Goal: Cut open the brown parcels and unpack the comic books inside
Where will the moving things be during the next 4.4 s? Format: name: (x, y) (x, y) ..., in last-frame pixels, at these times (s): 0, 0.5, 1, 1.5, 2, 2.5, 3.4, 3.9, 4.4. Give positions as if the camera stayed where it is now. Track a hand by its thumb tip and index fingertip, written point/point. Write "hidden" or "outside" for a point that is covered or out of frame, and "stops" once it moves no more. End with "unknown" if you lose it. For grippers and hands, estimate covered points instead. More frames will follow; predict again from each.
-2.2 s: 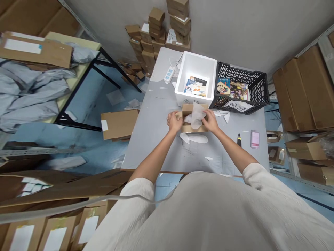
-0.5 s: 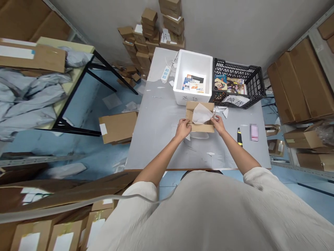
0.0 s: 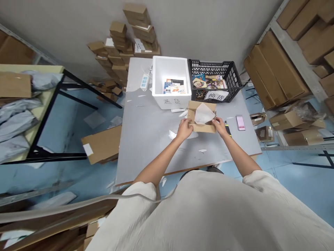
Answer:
small opened cardboard box: (202, 117) (234, 122) (268, 132) (281, 138) (281, 138) (281, 138) hidden hidden hidden
white wrapping sheet: (204, 114) (234, 118) (265, 129) hidden hidden hidden hidden hidden hidden
left hand: (191, 127)/(192, 120) (219, 128)/(220, 119) (248, 133)/(252, 125) (254, 136)/(257, 129) (246, 135)/(248, 130) (228, 134)/(230, 127) (171, 156)/(171, 147) (134, 184)/(129, 175) (109, 235)/(99, 230)
right hand: (211, 118)/(213, 117) (240, 125)/(240, 123) (270, 138)/(269, 137) (272, 145)/(270, 143) (259, 141)/(256, 139) (243, 135)/(240, 133) (188, 144)/(186, 142) (147, 158)/(146, 158) (116, 201)/(115, 201)

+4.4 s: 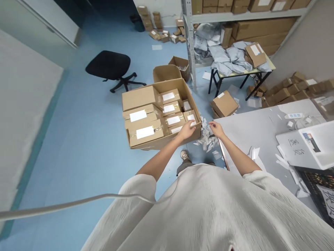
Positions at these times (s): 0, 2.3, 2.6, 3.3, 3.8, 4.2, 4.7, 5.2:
small brown parcel with two white labels: (146, 133) (156, 122) (170, 117) (227, 125) (248, 145) (249, 144) (253, 145) (253, 145)
left hand: (194, 127)/(196, 121) (157, 126)/(157, 125) unknown
right hand: (209, 125)/(207, 124) (175, 111)/(175, 110) (187, 103)/(188, 101) (244, 124)/(246, 119) (261, 149)/(261, 145) (258, 147)/(260, 144) (230, 124)/(228, 121) (181, 114)/(179, 113)

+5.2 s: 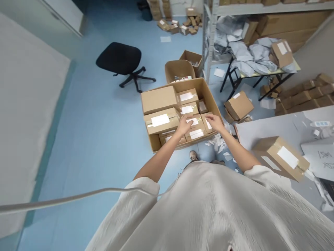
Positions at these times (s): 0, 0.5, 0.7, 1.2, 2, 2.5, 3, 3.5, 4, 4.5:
medium brown parcel with white label: (161, 121) (162, 121) (163, 121) (163, 121) (188, 104) (242, 112) (260, 124) (270, 131) (275, 132) (275, 134)
left hand: (191, 121)/(192, 117) (161, 130)/(160, 126) (160, 131)/(159, 127) (161, 130)/(158, 127) (177, 107)/(173, 100) (228, 113)/(230, 106) (245, 123)/(247, 116) (254, 130)/(256, 126) (239, 122)/(241, 118) (198, 116)/(199, 112)
right hand: (205, 119)/(203, 117) (181, 125)/(179, 122) (180, 127)/(179, 122) (179, 125)/(179, 122) (207, 112)/(207, 111) (253, 125)/(254, 122) (266, 135)/(268, 133) (276, 143)/(276, 142) (256, 130)/(256, 126) (216, 115)/(215, 111)

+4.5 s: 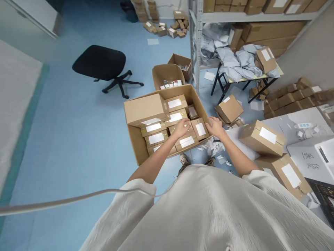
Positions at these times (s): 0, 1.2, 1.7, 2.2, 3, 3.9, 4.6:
large brown parcel with plain top: (146, 110) (145, 110) (151, 112) (161, 112) (227, 116) (253, 138) (254, 143)
left hand: (188, 126)/(190, 121) (142, 128)/(139, 124) unknown
right hand: (207, 124)/(206, 119) (165, 125)/(166, 115) (168, 117)/(171, 112) (179, 115)/(181, 111) (241, 129)/(244, 125) (261, 152)/(264, 152) (248, 152)/(250, 150)

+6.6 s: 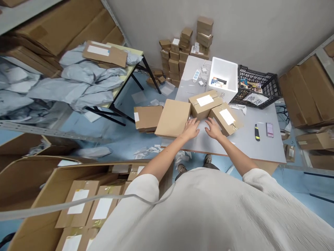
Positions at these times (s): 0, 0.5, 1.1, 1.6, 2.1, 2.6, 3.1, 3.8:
small brown parcel with two white labels: (225, 119) (223, 117) (229, 121) (235, 120) stops
medium brown parcel with white label: (205, 103) (205, 103) (205, 103) (205, 103) (206, 103) (212, 106) (212, 108) (209, 110)
left hand: (198, 130)/(200, 121) (220, 130)/(218, 120) (222, 134)/(223, 122) (216, 125)/(219, 117) (201, 123)/(201, 112) (210, 125)/(214, 120) (208, 122)/(205, 115) (206, 120)/(202, 115)
right hand: (206, 128)/(204, 121) (223, 121)/(227, 115) (229, 125)/(233, 120) (229, 122)/(229, 118) (211, 121)/(209, 115) (214, 119)/(214, 113) (216, 117)/(213, 113) (211, 122)/(209, 117)

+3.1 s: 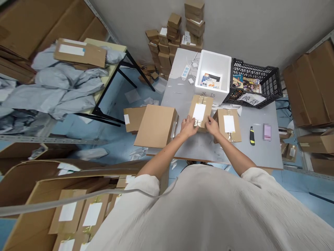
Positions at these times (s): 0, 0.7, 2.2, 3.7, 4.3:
small brown parcel with two white labels: (229, 125) (229, 125) (229, 125) (224, 123) (215, 120)
medium brown parcel with white label: (200, 113) (196, 116) (188, 118) (187, 114) (187, 114)
large brown parcel with plain top: (156, 126) (156, 126) (157, 117) (158, 112) (158, 112)
left hand: (197, 127)/(194, 119) (195, 126)/(191, 120) (169, 140)/(175, 121) (218, 140)/(224, 125) (216, 133)/(206, 119)
right hand: (206, 122)/(204, 117) (201, 128)/(199, 122) (193, 131)/(198, 119) (229, 127)/(232, 118) (220, 126)/(222, 124)

